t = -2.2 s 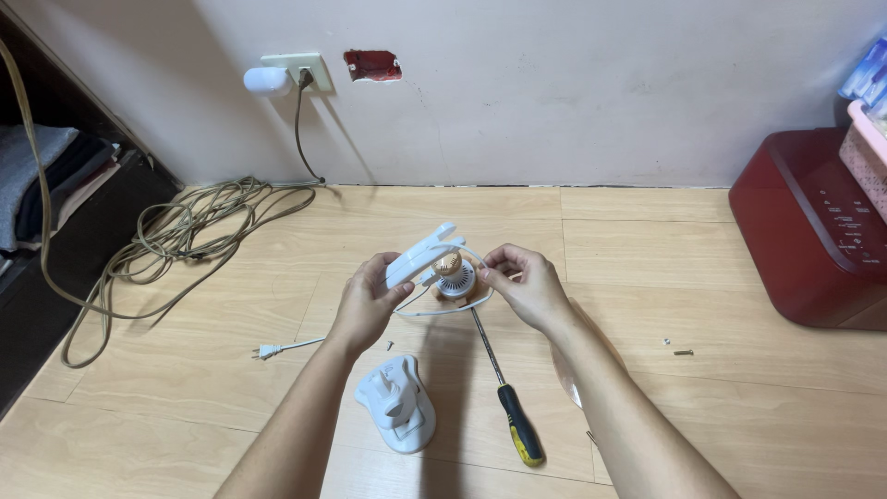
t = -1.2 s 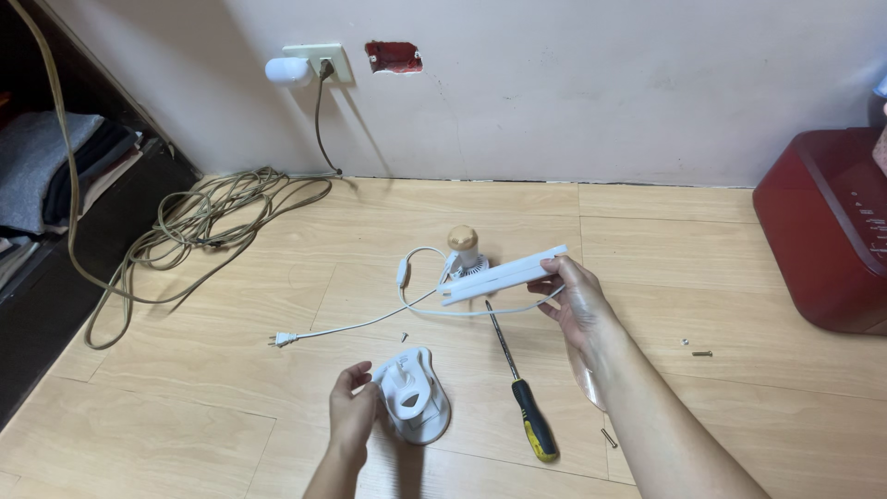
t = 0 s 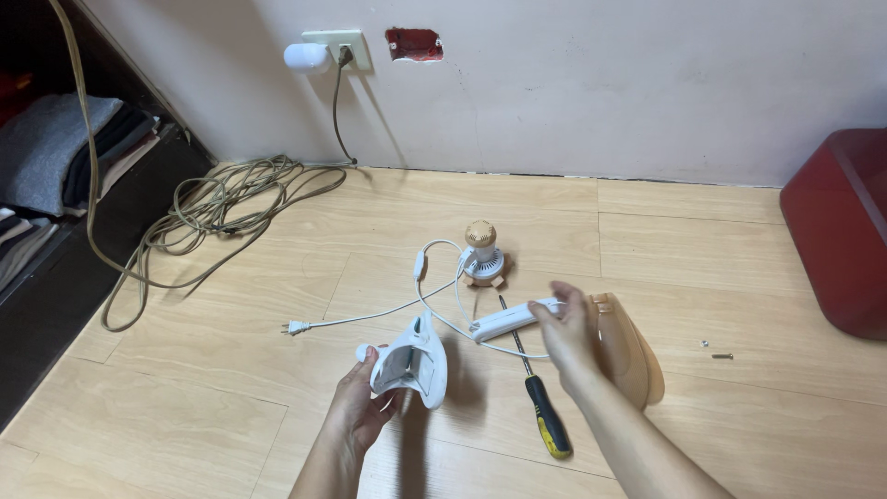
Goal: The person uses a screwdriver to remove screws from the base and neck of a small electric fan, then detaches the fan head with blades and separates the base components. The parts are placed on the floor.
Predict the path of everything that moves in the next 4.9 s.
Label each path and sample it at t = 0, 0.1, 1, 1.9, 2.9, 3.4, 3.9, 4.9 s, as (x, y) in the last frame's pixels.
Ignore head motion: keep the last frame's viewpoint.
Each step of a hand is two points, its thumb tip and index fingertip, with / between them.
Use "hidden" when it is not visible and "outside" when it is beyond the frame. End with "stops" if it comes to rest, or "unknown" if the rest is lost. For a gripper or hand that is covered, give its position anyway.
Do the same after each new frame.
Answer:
white fan clamp base: (412, 365) (412, 364) (451, 336) (476, 374) (461, 344) (459, 268) (433, 286) (457, 391)
small white pivot joint: (364, 353) (365, 354) (420, 329) hidden (386, 379) (389, 281) (345, 306) (381, 367)
small white plastic disc: hidden hidden hidden hidden hidden (427, 271) (429, 285) (436, 351)
left hand: (370, 349)/(387, 352) (369, 349)/(388, 352) (427, 338)/(430, 317) (375, 408)/(379, 405) (407, 374)/(403, 371) (413, 263)/(426, 260) (374, 285)/(391, 277) (393, 342)/(408, 336)
right hand: (531, 304)/(553, 286) (507, 313)/(516, 300) (472, 352)/(465, 327) (506, 381)/(502, 357) (489, 366)/(488, 337) (484, 293)/(488, 261) (479, 314)/(484, 277) (476, 415)/(485, 396)

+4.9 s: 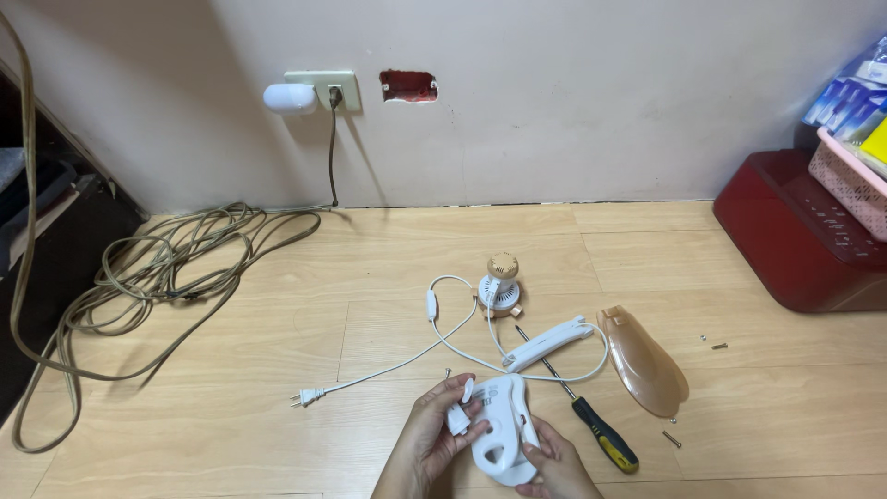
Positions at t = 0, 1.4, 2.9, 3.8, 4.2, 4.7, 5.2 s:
small white pivot joint: (456, 419) (423, 444) (421, 403) (442, 407) (441, 413) (471, 429) hidden
small white plastic disc: (467, 391) (577, 435) (575, 434) (551, 411) (549, 419) hidden hidden
left hand: (461, 390)/(472, 380) (384, 453)/(377, 418) (419, 408)/(413, 387) (428, 411)/(434, 403) (426, 407)/(432, 399) (473, 417)/(488, 410) (483, 427)/(498, 416)
right hand: (526, 447)/(524, 425) (625, 483)/(620, 455) (587, 485)/(575, 435) (567, 425)/(555, 420) (563, 421)/(560, 421) (521, 421)/(517, 412) (526, 419)/(516, 407)

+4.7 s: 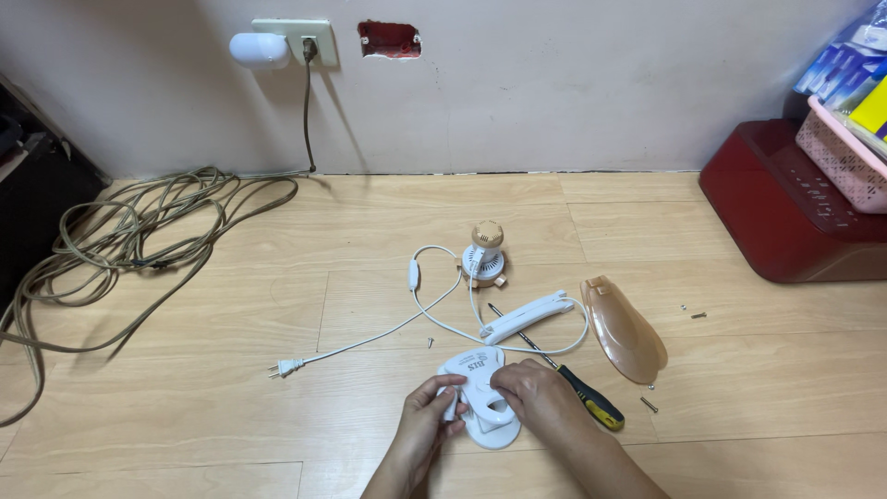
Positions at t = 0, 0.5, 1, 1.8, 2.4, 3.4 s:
small white pivot joint: (449, 402) hidden hidden hidden (443, 383) hidden
left hand: (451, 389)/(466, 383) (461, 399)/(476, 387) (469, 398)/(475, 384) (472, 394)/(474, 383) (433, 372)/(451, 357) (444, 351)/(459, 351)
right hand: (499, 392)/(495, 384) (504, 390)/(494, 379) (483, 400)/(489, 379) (489, 374)/(493, 374) (490, 385)/(496, 377) (470, 364)/(468, 360)

